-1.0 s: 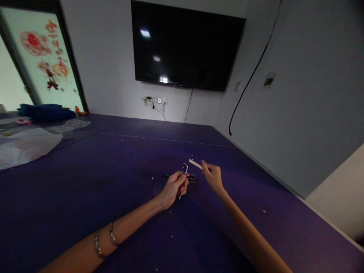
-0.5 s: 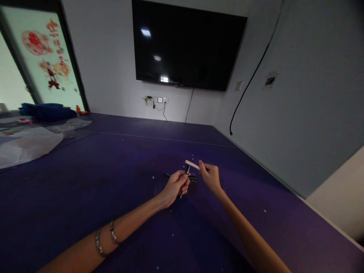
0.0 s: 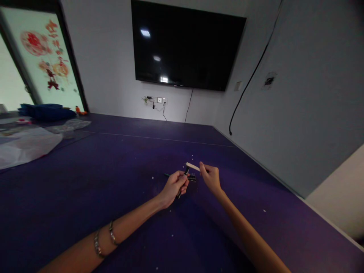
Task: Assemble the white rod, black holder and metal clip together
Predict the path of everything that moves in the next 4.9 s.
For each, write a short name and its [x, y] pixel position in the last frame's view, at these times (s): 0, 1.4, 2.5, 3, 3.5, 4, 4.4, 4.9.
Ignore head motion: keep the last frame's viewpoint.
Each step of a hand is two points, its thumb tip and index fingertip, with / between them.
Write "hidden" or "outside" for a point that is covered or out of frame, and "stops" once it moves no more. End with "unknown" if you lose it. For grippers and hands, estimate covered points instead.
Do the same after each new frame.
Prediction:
black and silver razor handle: [183, 183] [176, 174] [176, 174] [178, 174] [177, 176] stops
white long-handled brush: [199, 169] [193, 178] [198, 176] [203, 157] [186, 189] [183, 193] [184, 193] [185, 190]
left hand: [189, 176]/[189, 177] [179, 173]/[181, 172] [181, 172]/[180, 171] [182, 171]/[176, 168] stops
right hand: [200, 164]/[203, 176] [196, 174]/[195, 178] [200, 173]/[200, 176] [202, 159]/[198, 162] [185, 176]/[182, 183] [184, 178]/[180, 187] [184, 179]/[180, 189] [184, 176]/[182, 187]

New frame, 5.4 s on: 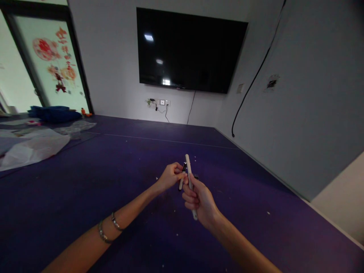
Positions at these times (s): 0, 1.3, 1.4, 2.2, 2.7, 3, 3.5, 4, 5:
black and silver razor handle: [183, 178] [182, 178] [181, 178] [181, 177] [181, 176] [180, 182] [180, 188] [182, 190] [183, 187]
white long-handled brush: [191, 186] [190, 192] [189, 195] [192, 194] [191, 199] [199, 167] [192, 171] [195, 171] [196, 170]
left hand: [187, 174]/[182, 170] [187, 175]/[183, 171] [187, 173]/[182, 169] [187, 173]/[181, 169] [187, 173]/[182, 169] [187, 176]/[184, 175] [186, 184]/[184, 182] [187, 185]/[186, 183] [189, 183]/[187, 182]
right hand: [189, 176]/[187, 186] [190, 181]/[188, 190] [190, 183]/[187, 192] [191, 182]/[188, 191] [190, 184]/[188, 192] [198, 162]/[196, 165] [191, 169]/[193, 174] [193, 169]/[196, 176] [195, 168]/[199, 176]

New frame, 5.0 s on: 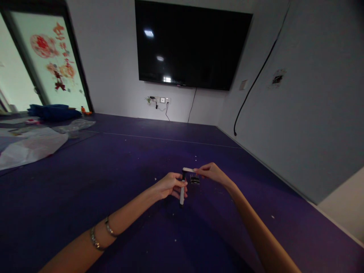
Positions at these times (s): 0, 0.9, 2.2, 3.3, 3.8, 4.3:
black and silver razor handle: [183, 190] [183, 188] [185, 190] [179, 175] [180, 177] [180, 178]
white long-handled brush: [196, 171] [197, 171] [199, 168] [201, 167] [199, 187] [186, 198]
left hand: [189, 185]/[186, 183] [188, 182]/[186, 182] [190, 184]/[188, 183] [186, 171]/[184, 168] [187, 173]/[184, 171] [187, 174]/[185, 172]
right hand: [195, 169]/[199, 177] [196, 169]/[198, 175] [196, 167]/[196, 170] [199, 168]/[199, 173] [197, 175]/[198, 182] [188, 185]/[189, 187]

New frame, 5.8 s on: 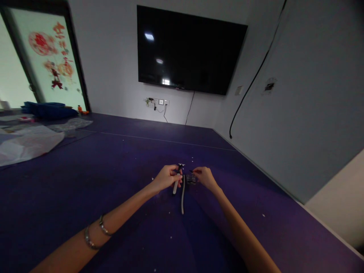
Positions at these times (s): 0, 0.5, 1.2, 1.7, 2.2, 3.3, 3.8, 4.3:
black razor cartridge: [192, 174] [192, 169] [186, 165] [184, 165] stops
left hand: [182, 177]/[182, 175] [183, 176]/[182, 174] [188, 182]/[182, 179] [190, 184]/[182, 179] [189, 183]/[182, 180] [189, 179]/[182, 188] [188, 178]/[183, 188] [188, 178]/[183, 182]
right hand: [194, 173]/[191, 173] [196, 171]/[191, 167] [190, 168]/[187, 165] [188, 168]/[185, 164] [188, 169]/[185, 167] [191, 168]/[195, 167] [191, 168]/[193, 167] [190, 167]/[192, 166]

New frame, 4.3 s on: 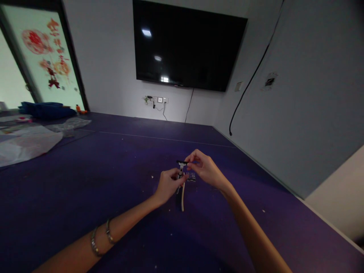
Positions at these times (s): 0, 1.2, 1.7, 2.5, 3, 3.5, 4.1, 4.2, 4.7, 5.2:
black and silver razor handle: [180, 177] [177, 173] [176, 185] [177, 187] stops
black razor cartridge: [182, 162] [177, 157] [177, 173] [177, 174] [177, 174] [177, 174] hidden hidden hidden hidden
black razor cartridge: hidden [167, 175] [167, 175] [168, 173] [174, 170] [177, 171] [192, 173] stops
left hand: [188, 176]/[182, 179] [176, 169]/[177, 169] unknown
right hand: [189, 164]/[191, 163] [176, 173]/[180, 182] [176, 184]/[180, 185] [186, 172]/[187, 176] [182, 170]/[179, 167] [181, 174]/[178, 172] [196, 174]/[193, 174] stops

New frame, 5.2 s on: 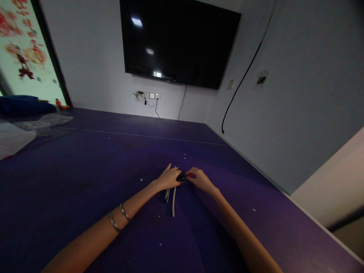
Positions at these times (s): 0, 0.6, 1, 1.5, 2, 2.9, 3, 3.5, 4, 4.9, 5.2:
left hand: [181, 183]/[182, 176] [181, 183]/[183, 177] [181, 182]/[183, 177] [181, 184]/[182, 178] [181, 171]/[182, 171] [181, 171]/[182, 173] [180, 172]/[183, 174] [183, 181]/[184, 172] [183, 183]/[184, 176] [183, 183]/[185, 175] [180, 169]/[182, 166]
right hand: [187, 177]/[184, 176] [188, 178]/[184, 177] [186, 178]/[183, 179] [185, 178]/[183, 179] [187, 173]/[185, 173] [188, 170]/[186, 169] [188, 171]/[186, 171] [189, 174]/[186, 175] [187, 176]/[185, 176] [192, 173]/[189, 172] [195, 175]/[192, 171]

